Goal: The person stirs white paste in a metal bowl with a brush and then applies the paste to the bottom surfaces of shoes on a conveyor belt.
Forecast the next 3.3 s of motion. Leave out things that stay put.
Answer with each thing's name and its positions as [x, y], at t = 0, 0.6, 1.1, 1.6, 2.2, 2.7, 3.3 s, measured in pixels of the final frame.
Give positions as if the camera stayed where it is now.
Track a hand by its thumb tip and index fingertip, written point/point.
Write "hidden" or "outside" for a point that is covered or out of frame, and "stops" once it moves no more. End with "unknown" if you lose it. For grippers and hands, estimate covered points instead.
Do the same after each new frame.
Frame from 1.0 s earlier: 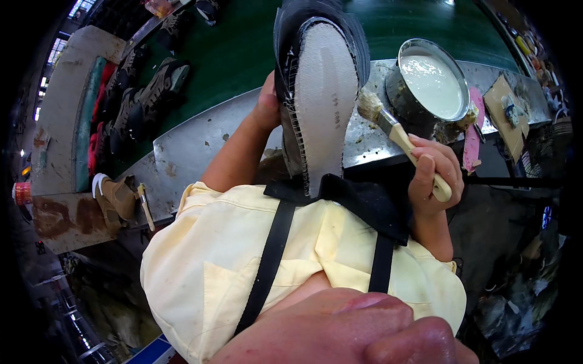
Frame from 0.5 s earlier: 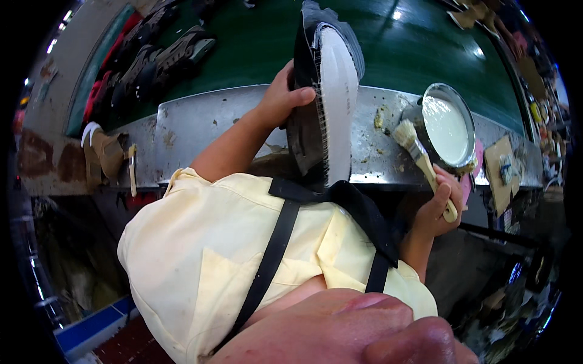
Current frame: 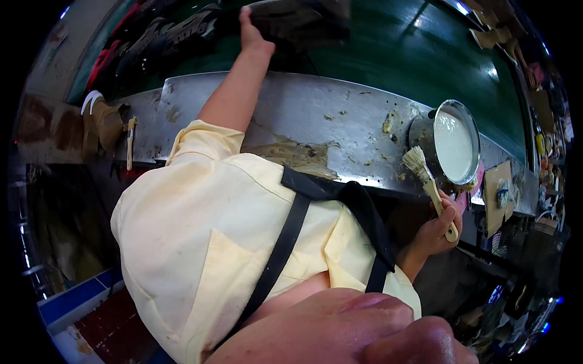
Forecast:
wooden-handled paste brush: [431, 190] [425, 183] [414, 163] [395, 162] [407, 155] stops
left hand: [246, 8]/[260, 11] [273, 9]/[275, 19] [341, 56]/[346, 56] [346, 56]/[350, 52] [348, 57]/[353, 53] [352, 59]/[353, 54] [357, 65]/[351, 48]
right hand: [452, 206]/[443, 200] [445, 195]/[438, 190] [424, 174]/[423, 171] [405, 170]/[404, 167] [411, 166]/[412, 163] stops

